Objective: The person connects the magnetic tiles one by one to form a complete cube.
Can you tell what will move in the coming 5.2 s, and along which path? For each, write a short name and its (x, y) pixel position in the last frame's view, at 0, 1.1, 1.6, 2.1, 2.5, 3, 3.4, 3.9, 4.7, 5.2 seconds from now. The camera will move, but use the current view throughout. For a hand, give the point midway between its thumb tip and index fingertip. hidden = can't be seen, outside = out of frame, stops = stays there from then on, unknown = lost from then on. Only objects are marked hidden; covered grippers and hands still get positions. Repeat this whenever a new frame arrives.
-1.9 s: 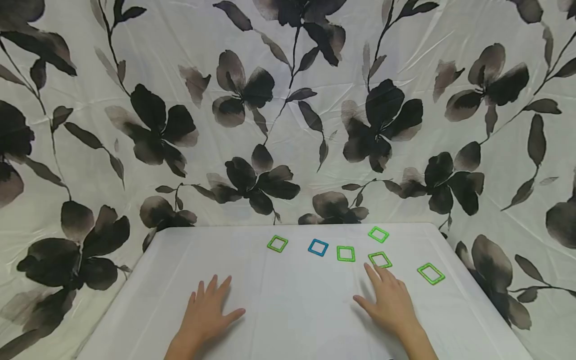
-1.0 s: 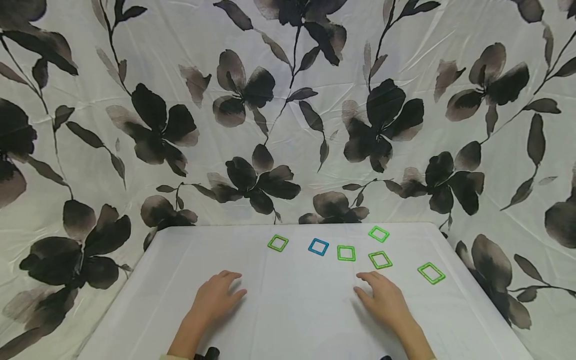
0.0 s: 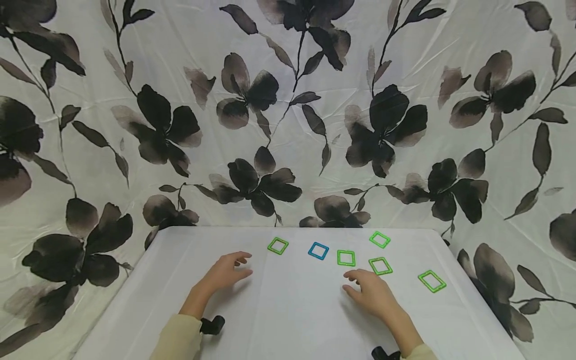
green square magnetic tile: (278, 246) (278, 246) (278, 246) (278, 246) (278, 245) (278, 247) (278, 248) (278, 253) (282, 268) (287, 275)
left hand: (245, 262) (257, 244) (262, 244) (267, 243) (267, 243) (268, 245) (267, 247) (268, 252) (272, 268) (277, 275)
right hand: (334, 280) (328, 282) (327, 287) (323, 287) (319, 288) (317, 291) (314, 292) (314, 291) (314, 296) (318, 296)

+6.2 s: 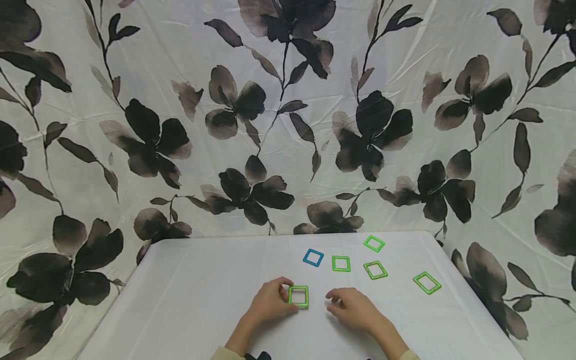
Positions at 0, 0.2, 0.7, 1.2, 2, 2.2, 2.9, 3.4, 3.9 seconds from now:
right hand: (317, 302) (316, 302) (317, 303) (316, 300) (315, 274) (314, 269) (310, 258) stops

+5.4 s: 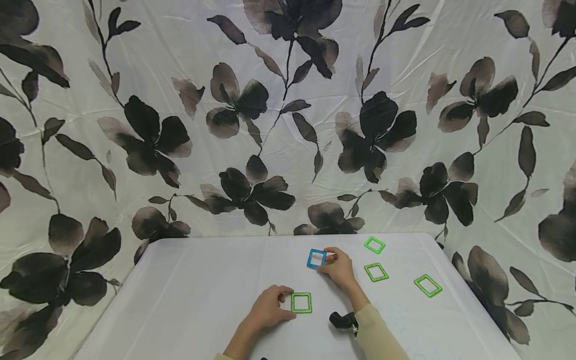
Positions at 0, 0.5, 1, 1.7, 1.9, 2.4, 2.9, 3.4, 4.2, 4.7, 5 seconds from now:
blue square magnetic tile: (317, 259) (314, 264) (312, 269) (305, 279) (304, 281) (302, 285) stops
left hand: (287, 301) (287, 301) (287, 300) (286, 301) (287, 300) (286, 301) (286, 300) (286, 300) (285, 299) (285, 300) (285, 289)
right hand: (312, 258) (310, 259) (309, 263) (302, 273) (301, 275) (300, 280) stops

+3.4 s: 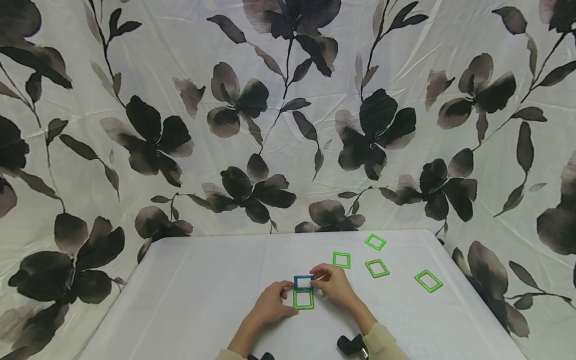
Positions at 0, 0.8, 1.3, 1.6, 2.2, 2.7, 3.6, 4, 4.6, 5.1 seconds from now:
right hand: (302, 276) (299, 278) (299, 278) (298, 278) (295, 277) (294, 278) (296, 277) (331, 259) (342, 258) (338, 258)

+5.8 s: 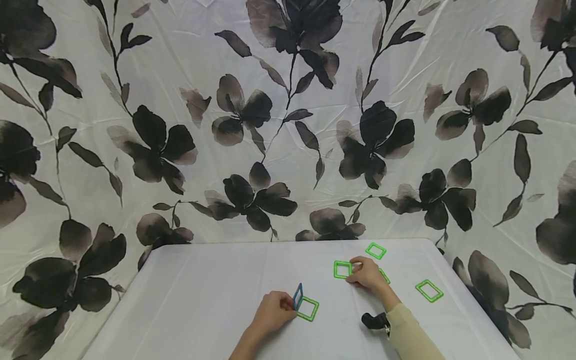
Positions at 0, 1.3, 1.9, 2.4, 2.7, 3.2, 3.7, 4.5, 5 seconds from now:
green square magnetic tile: (343, 269) (324, 280) (318, 286) (315, 288) (315, 290) (314, 292) (314, 295) (310, 294) (309, 292)
left hand: (287, 308) (287, 308) (287, 309) (288, 306) (289, 306) (291, 305) (290, 307) (284, 299) (289, 281)
right hand: (339, 269) (322, 274) (315, 283) (313, 285) (313, 287) (312, 288) stops

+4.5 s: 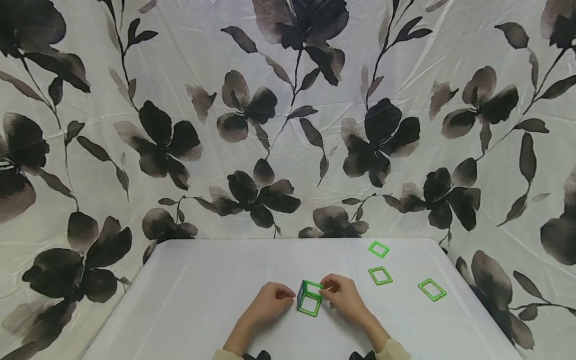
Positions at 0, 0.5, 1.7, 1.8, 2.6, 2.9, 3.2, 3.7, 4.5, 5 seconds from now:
blue square magnetic tile: (301, 294) (301, 295) (301, 299) (302, 301) (305, 308) stops
left hand: (286, 295) (292, 278) (291, 286) (290, 286) (293, 290) (293, 291) (294, 294) stops
right hand: (310, 286) (310, 284) (304, 282) (303, 282) (304, 280) (316, 278) (342, 270) (372, 274) stops

